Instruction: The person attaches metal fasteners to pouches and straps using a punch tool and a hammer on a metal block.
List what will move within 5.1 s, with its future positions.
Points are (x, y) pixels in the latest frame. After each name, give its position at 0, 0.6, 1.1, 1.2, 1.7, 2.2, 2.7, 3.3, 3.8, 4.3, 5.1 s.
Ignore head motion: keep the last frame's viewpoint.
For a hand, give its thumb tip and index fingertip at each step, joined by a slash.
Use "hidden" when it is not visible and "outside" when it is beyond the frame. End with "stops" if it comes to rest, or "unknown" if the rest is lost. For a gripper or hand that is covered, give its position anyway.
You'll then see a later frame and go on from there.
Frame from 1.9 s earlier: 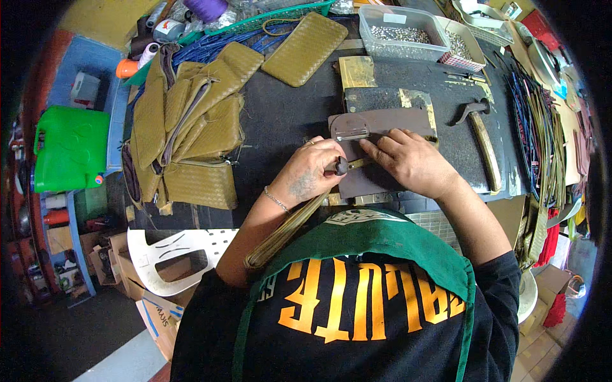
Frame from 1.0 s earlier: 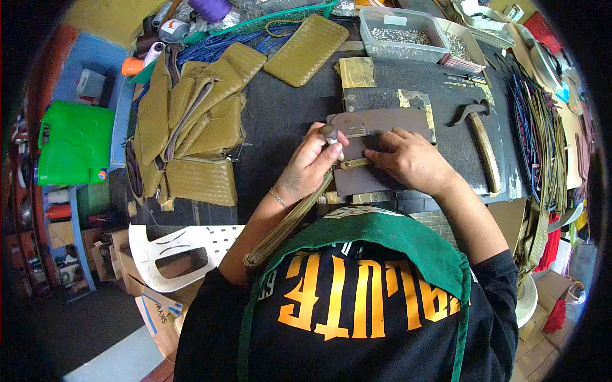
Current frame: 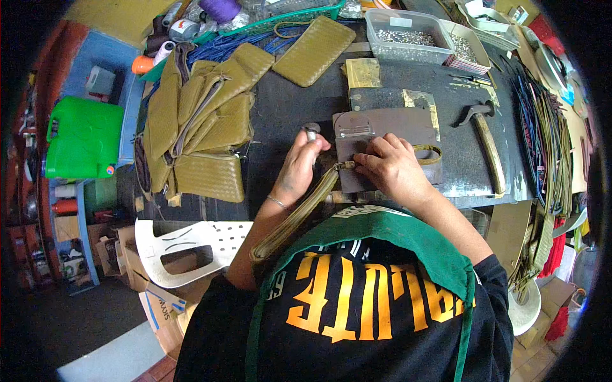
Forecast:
metal punch tool: (312, 134) (327, 144) (329, 146) (329, 147) (330, 151) (328, 151) (327, 154) (332, 153) (331, 153) (334, 151) (346, 159)
olive woven pouch with wrist strap: (296, 216) (296, 225) (299, 224) (299, 224) (301, 228) (303, 230) (302, 234) (302, 232) stops
left hand: (332, 153)/(331, 148) (335, 161)/(331, 153) (338, 160)/(333, 155) (338, 161)/(334, 154) (339, 164)/(335, 155) (339, 166)/(331, 156) (340, 168)/(330, 159) (342, 173)/(333, 160) (345, 172)/(333, 162) (345, 170)/(334, 162) (348, 171)/(342, 160)
right hand: (365, 172)/(361, 159) (368, 171)/(361, 158) (363, 172)/(358, 159) (362, 172)/(358, 160) (371, 174)/(365, 158) (378, 176)/(369, 166) (401, 173)/(379, 160) (390, 182)/(377, 168) (378, 178)/(364, 164) (364, 173)/(356, 161) (370, 169)/(364, 158)

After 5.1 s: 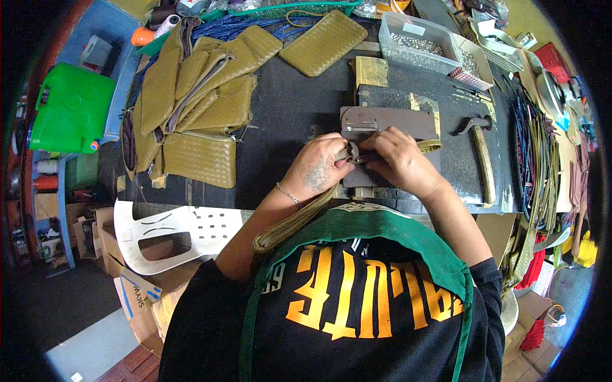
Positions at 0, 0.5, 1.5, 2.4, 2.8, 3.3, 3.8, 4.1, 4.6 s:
wooden-handled hammer: (483, 156) (483, 156) (483, 156) (420, 159) (479, 131) (409, 159) (438, 141) (487, 140) (479, 145)
metal punch tool: (348, 153) (343, 139) (360, 147) (357, 149) (356, 150) (356, 150) (357, 150) (338, 141) (326, 149)
left hand: (349, 166)/(344, 154) (353, 155)/(350, 145) (363, 161)/(362, 152) (362, 161)/(362, 152) (360, 162)/(360, 155) (364, 162)/(365, 152) (360, 163)/(361, 155) (352, 152)/(352, 147) (340, 169)/(328, 158)
right hand: (371, 166)/(367, 154) (376, 165)/(372, 155) (389, 164)/(385, 149) (440, 188)/(448, 142) (469, 175)/(488, 118) (426, 189)/(432, 145) (450, 176)/(457, 131) (486, 158)/(495, 133) (468, 147)/(477, 129)

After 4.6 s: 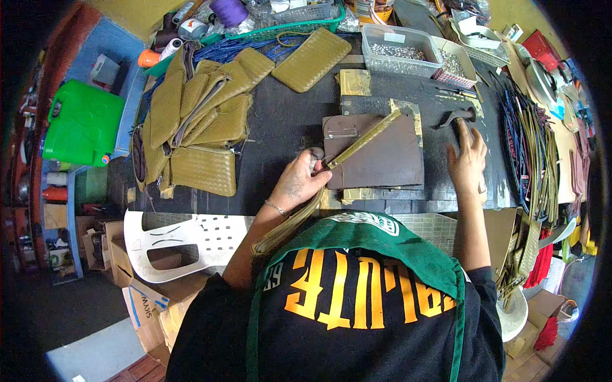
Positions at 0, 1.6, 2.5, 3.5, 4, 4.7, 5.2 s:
metal punch tool: (316, 158) (324, 167) (386, 167) hidden hidden (308, 38) (265, 122)
olive woven pouch with wrist strap: (290, 225) (292, 246) (338, 231) (554, 268) (526, 265) hidden hidden
olive woven pouch with wrist strap: (311, 59) (311, 59) (311, 59) (311, 59) (320, 61) (308, 44) (309, 121)
left hand: (329, 174)/(318, 165) (349, 173)/(337, 176) (403, 186)/(390, 185) (271, 81)/(271, 78) (305, 66)/(294, 64) (286, 31)/(291, 34) (242, 115)/(250, 111)
right hand: (454, 145)/(460, 126) (371, 150)/(359, 157) (423, 174)/(411, 171) (538, 305)/(540, 300) (501, 288)/(502, 292) (434, 136)/(442, 100) (358, 141)/(361, 131)

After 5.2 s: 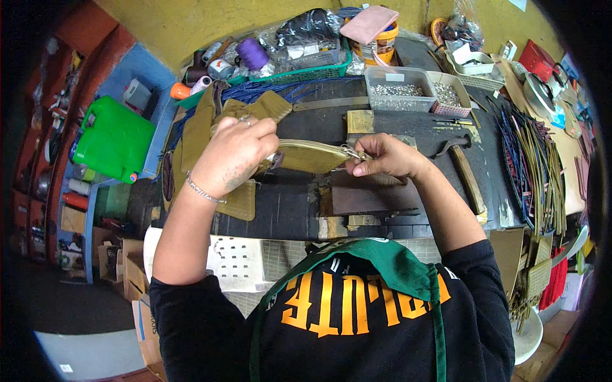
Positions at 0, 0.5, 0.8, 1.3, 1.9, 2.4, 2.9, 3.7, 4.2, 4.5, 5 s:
metal punch tool: (274, 159) (279, 196) (310, 192) (319, 194) (335, 180) (341, 189) (340, 187) (336, 169) (337, 170) (346, 177) (349, 183)
olive woven pouch with wrist strap: (306, 156) (300, 192) (288, 208) (279, 232) (300, 227) (300, 230) (301, 226) (302, 223) (305, 223) stops
left hand: (256, 152)/(262, 149) (270, 191)/(271, 193) (318, 215)/(298, 199) (315, 205)/(307, 196) (339, 192)/(336, 184) (342, 194)/(339, 187) (342, 195)/(339, 186) (339, 173)/(345, 173) (345, 178)/(348, 174) (353, 189)/(352, 183) (352, 189)/(351, 184)
right hand: (355, 174)/(358, 165) (381, 187)/(384, 190) (384, 186)/(385, 187) (376, 189)/(379, 189) (384, 188)/(396, 187) (384, 181)/(396, 172) (366, 190)/(358, 184) (367, 192)/(361, 187) stops

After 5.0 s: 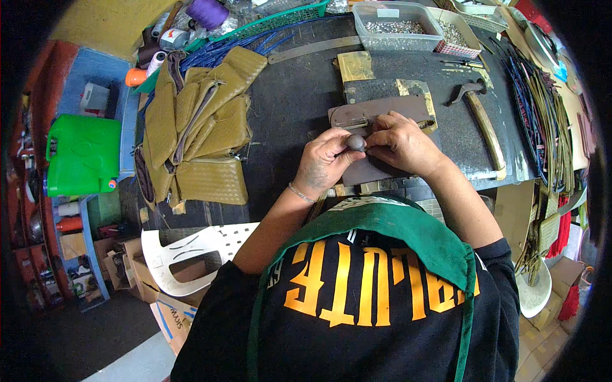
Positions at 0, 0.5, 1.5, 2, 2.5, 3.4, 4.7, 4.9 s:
wooden-handled hammer: (483, 122) (483, 122) (480, 115) (410, 146) (412, 130) (463, 70) (477, 119) (477, 119)
metal punch tool: (356, 143) (347, 139) (358, 141) (361, 138) (364, 136) (342, 133) (301, 159) (295, 159)
olive woven pouch with wrist strap: (318, 207) (326, 205) (304, 219) hidden hidden (302, 215) (341, 266) (346, 268)
left hand: (361, 151)/(358, 144) (360, 148)/(359, 140) (363, 153)/(359, 145) (364, 151)/(362, 143) (364, 149)/(362, 141) (346, 142)/(346, 138) (330, 172)/(319, 175) (329, 171)/(316, 174)
right hand: (375, 152)/(370, 147) (375, 153)/(369, 146) (472, 118)/(483, 104) (420, 157)/(431, 132) (410, 151)/(424, 126) (455, 93)/(462, 69) (360, 146)/(354, 154) (359, 146)/(354, 155)

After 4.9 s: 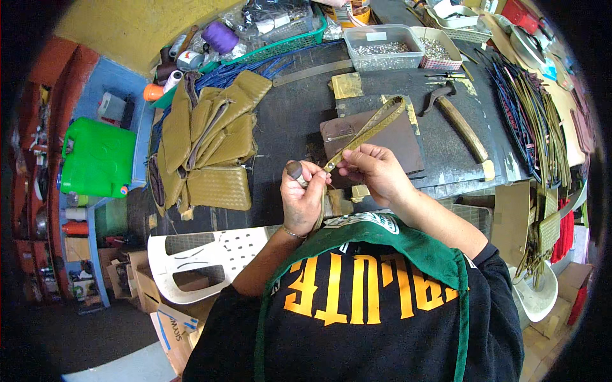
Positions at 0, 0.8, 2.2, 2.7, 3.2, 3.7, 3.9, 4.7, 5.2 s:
wooden-handled hammer: (461, 126) (461, 126) (461, 126) (461, 126) (448, 110) (461, 119) (456, 100) (424, 82) (424, 82)
metal punch tool: (296, 173) (339, 156) (351, 161) (401, 183) (418, 88) (418, 88) (418, 88) hidden hidden
olive woven pouch with wrist strap: (318, 216) (345, 204) (544, 231) (550, 220) stops
olive woven zip pouch: (176, 132) (176, 132) (176, 132) (176, 132) (176, 132) (176, 132) (176, 132) (295, 80) (429, 117)
left hand: (322, 174)/(310, 175) (358, 159)/(345, 163) (392, 144)/(396, 140) (432, 173)/(440, 171) (366, 146)/(344, 126) (280, 130)/(261, 120) (203, 119)/(189, 118) (259, 89)/(260, 74) (423, 118)/(389, 67)
right hand: (347, 150)/(343, 159) (377, 156)/(375, 160) (537, 242)/(544, 249) (542, 212)/(553, 211) (434, 95)/(429, 84) (455, 125)/(460, 105) (453, 108)/(454, 89) (402, 119)/(398, 81) (442, 107)/(434, 68)

